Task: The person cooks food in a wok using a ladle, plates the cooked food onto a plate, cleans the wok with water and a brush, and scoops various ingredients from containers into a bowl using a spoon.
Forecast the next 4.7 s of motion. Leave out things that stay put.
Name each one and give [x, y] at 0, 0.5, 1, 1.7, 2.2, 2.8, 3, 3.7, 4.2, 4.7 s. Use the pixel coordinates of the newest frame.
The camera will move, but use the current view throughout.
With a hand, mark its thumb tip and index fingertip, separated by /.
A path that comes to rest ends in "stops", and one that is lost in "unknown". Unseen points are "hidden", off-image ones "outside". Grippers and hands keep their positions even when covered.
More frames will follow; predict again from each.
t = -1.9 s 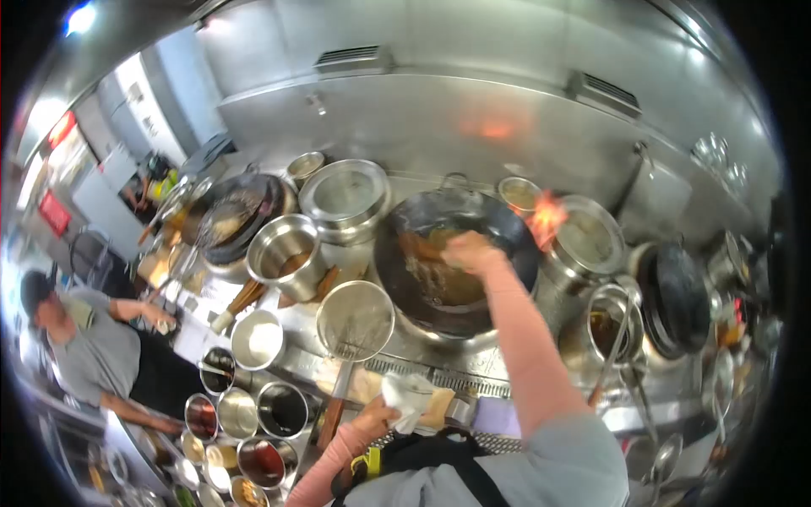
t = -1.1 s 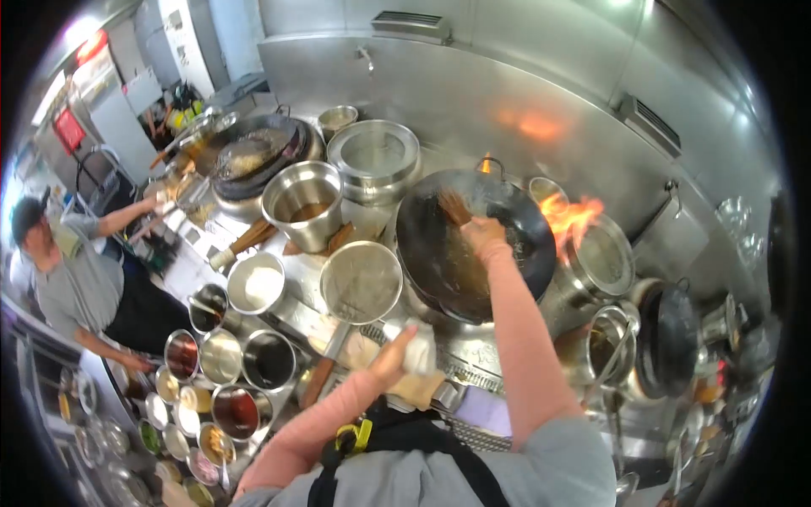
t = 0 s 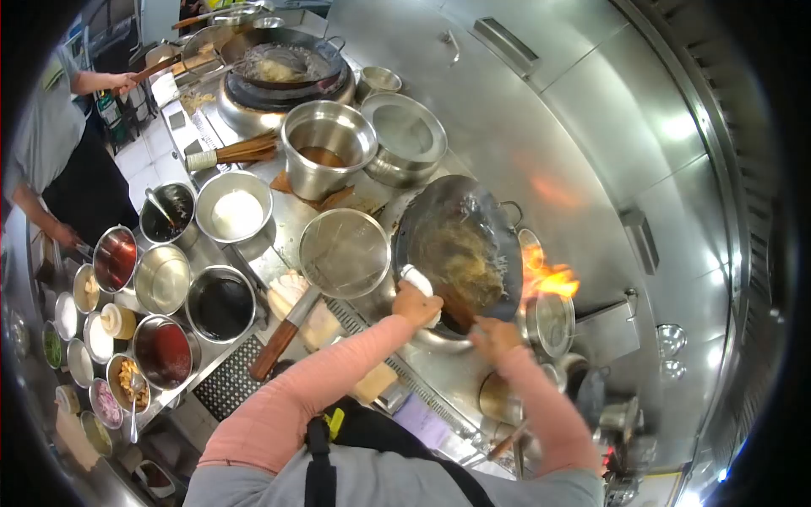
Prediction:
black wok: [457, 253] [459, 254] [462, 255] [455, 256] [457, 255] [459, 260] [456, 264] [497, 275] [521, 323] [459, 264]
bamboo wok brush: [466, 318] [509, 274] [463, 264] [442, 278] [490, 288] [534, 298] [513, 354] [541, 350] [520, 337] [651, 274]
white cloth: [419, 286] [411, 270] [412, 270] [417, 274] [416, 273] [397, 267] [388, 265] [460, 267] [476, 355] [391, 266]
left hand: [436, 298]/[403, 283] [426, 279]/[406, 274] [428, 280]/[406, 276] [430, 287]/[408, 283] [428, 286]/[402, 275] [415, 288]/[400, 286] [409, 294]/[401, 282] [476, 312]/[463, 287] [474, 392]/[494, 347] [415, 290]/[397, 283]
right hand: [475, 328]/[479, 311] [506, 282]/[511, 273] [474, 275]/[474, 271] [456, 298]/[463, 284] [496, 298]/[504, 289] [522, 334]/[537, 324] [505, 387]/[518, 380] [542, 374]/[543, 369] [509, 353]/[512, 352] [633, 305]/[640, 295]

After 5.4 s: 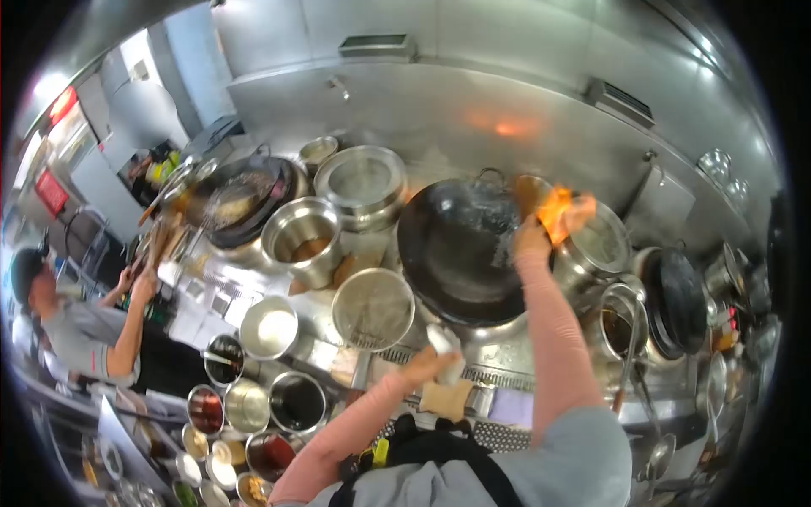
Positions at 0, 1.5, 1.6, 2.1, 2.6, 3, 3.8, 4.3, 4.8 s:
bamboo wok brush: [528, 207] [533, 379] [530, 371] hidden hidden hidden [524, 375] stops
white cloth: [445, 351] [444, 379] stops
long metal ladle: [630, 352] [630, 352] [630, 352] hidden hidden hidden hidden [652, 334] [612, 277]
left hand: [458, 355]/[454, 348] [456, 408]/[442, 385] [458, 415]/[446, 393] [428, 502]/[413, 494] outside outside [412, 506]/[400, 492] [459, 461]/[457, 442] [466, 396]/[470, 373]
right hand: [514, 238]/[520, 233] [531, 394]/[540, 382] [524, 400]/[535, 382] [425, 484]/[413, 470] [395, 501]/[391, 490] [407, 493]/[406, 487] [604, 384]/[612, 370] [627, 385]/[637, 363] [614, 283]/[612, 283]

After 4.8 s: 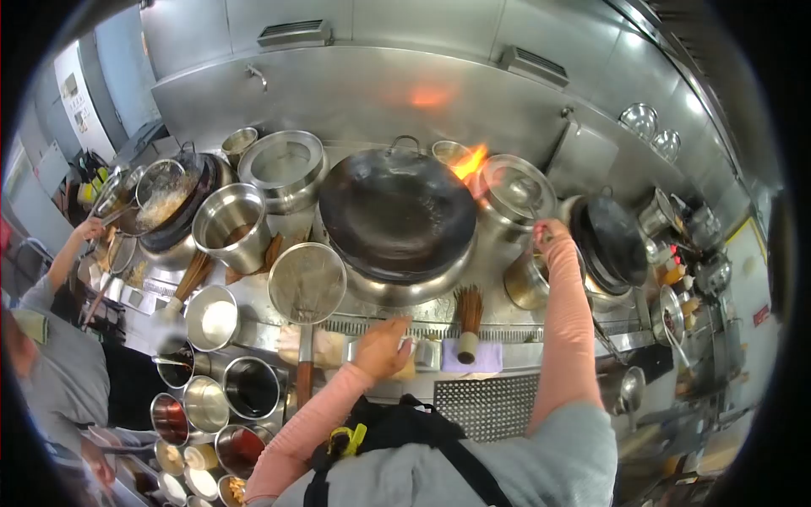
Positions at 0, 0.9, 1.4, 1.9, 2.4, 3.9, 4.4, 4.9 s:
long metal ladle: [535, 218] [482, 263] [559, 283] [558, 318] hidden hidden hidden hidden
left hand: [409, 343]/[408, 319] [403, 356]/[406, 337] [406, 378]/[407, 358] [438, 426]/[432, 410] outside outside outside outside
right hand: [539, 224]/[536, 224] [520, 310]/[512, 287] [546, 315]/[551, 292] [491, 333]/[491, 318] [386, 496]/[377, 490] [385, 473]/[385, 466] [396, 469]/[396, 463] [382, 478]/[381, 473]

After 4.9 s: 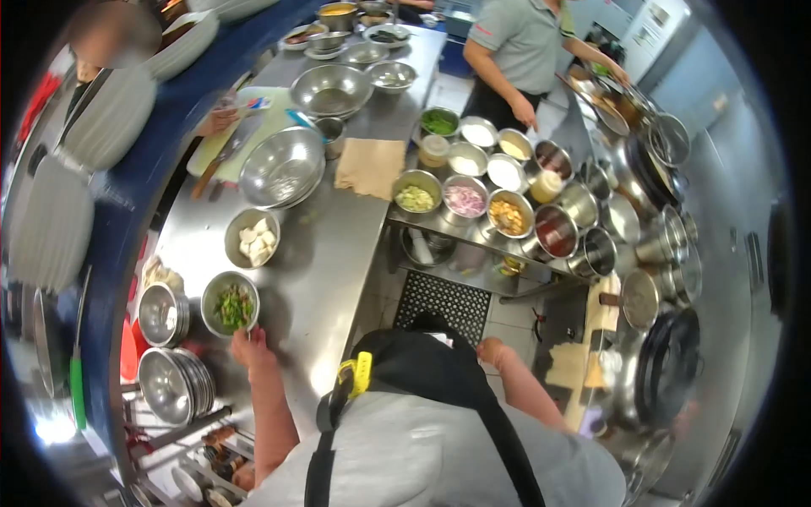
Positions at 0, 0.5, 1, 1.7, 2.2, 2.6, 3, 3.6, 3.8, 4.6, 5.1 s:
steel bowl of chopped green vegetables: [231, 304] [382, 244] [456, 214] [492, 198] [489, 197] [489, 196] [495, 198] [505, 187] [499, 187] [475, 201] [489, 194]
left hand: [242, 327]/[242, 322] [349, 290]/[349, 292] [411, 266]/[412, 269] [442, 246]/[441, 250] [441, 247]/[441, 252] [442, 245]/[441, 251] [446, 244]/[445, 249] [455, 236]/[454, 241] [449, 237]/[448, 241] [431, 256]/[432, 259] [441, 243]/[441, 245]
right hand: [478, 355]/[480, 355] [500, 221]/[494, 211] [528, 198]/[528, 199] [544, 202]/[544, 204] [537, 191]/[536, 198] [540, 194]/[539, 202] [548, 193]/[545, 202] [547, 202]/[546, 203] [544, 158]/[538, 159] [543, 136]/[543, 137] [553, 138]/[549, 141]

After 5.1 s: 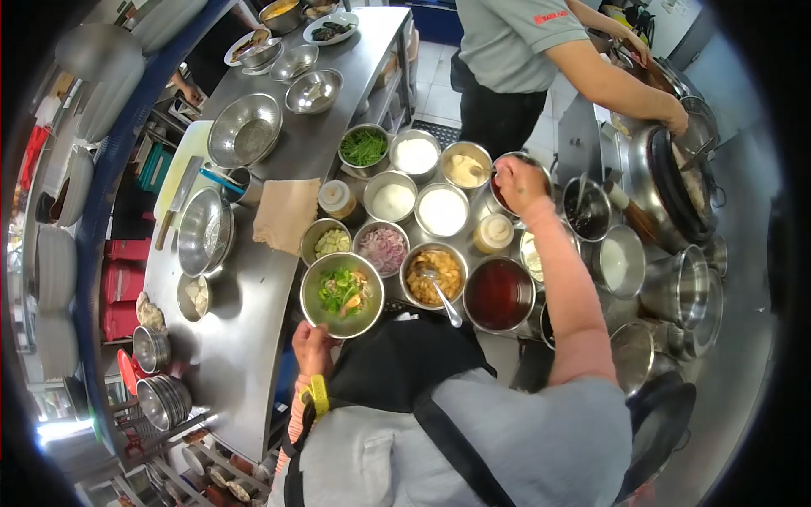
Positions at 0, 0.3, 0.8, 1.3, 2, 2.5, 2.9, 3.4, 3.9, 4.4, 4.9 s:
steel bowl of chopped green vegetables: [342, 295] [339, 296] [340, 295] [371, 253] [370, 254] [369, 252] [336, 267] [324, 280] [353, 250] [332, 267] [269, 295]
thin metal spoon: [483, 169] [468, 158] [465, 159] [477, 164] [447, 189] [442, 193] [399, 186] [397, 188] [425, 161] [445, 131] [461, 166]
left hand: [322, 324]/[324, 324] [321, 324]/[323, 324] [321, 324]/[324, 325] [345, 279]/[345, 285] [347, 281]/[345, 287] [345, 279]/[343, 286] [315, 295]/[314, 303] [306, 309]/[306, 316] [331, 278]/[329, 285] [311, 297]/[310, 304] [262, 325]/[262, 328]
right hand: [502, 165]/[499, 168] [479, 149]/[476, 153] [480, 147]/[474, 151] [514, 160]/[508, 161] [460, 174]/[454, 178] [472, 174]/[469, 180] [407, 172]/[403, 178] [408, 178]/[403, 181] [443, 161]/[437, 163] [454, 135]/[451, 135] [446, 170]/[453, 158]

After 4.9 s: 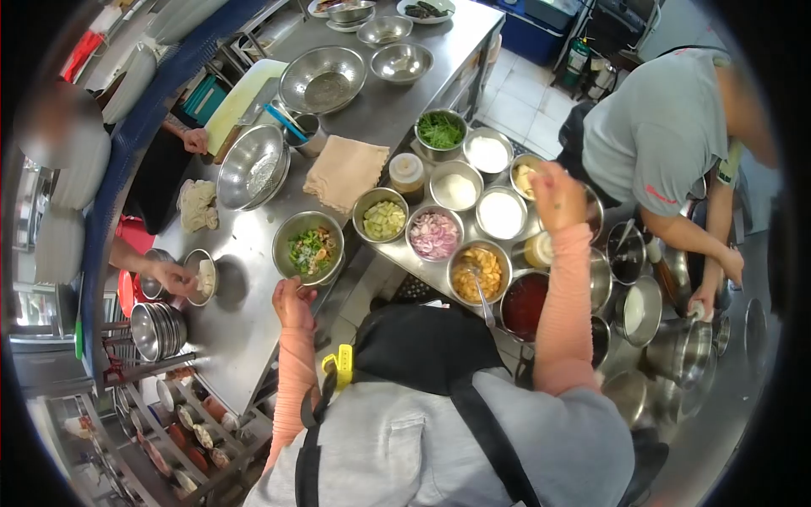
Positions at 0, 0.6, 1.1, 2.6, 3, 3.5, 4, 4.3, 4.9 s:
steel bowl of chopped green vegetables: [308, 248] [278, 242] stops
left hand: [295, 278]/[294, 280] [322, 280]/[332, 281] [297, 284]/[301, 278] [302, 302]/[293, 281] stops
right hand: [532, 177]/[539, 168] [401, 320]/[405, 307] [358, 377]/[367, 372] [410, 429]/[418, 424] [418, 425]/[426, 421] [422, 430]/[430, 425] [427, 436]/[434, 432] [428, 439]/[435, 434] [411, 422]/[416, 417]

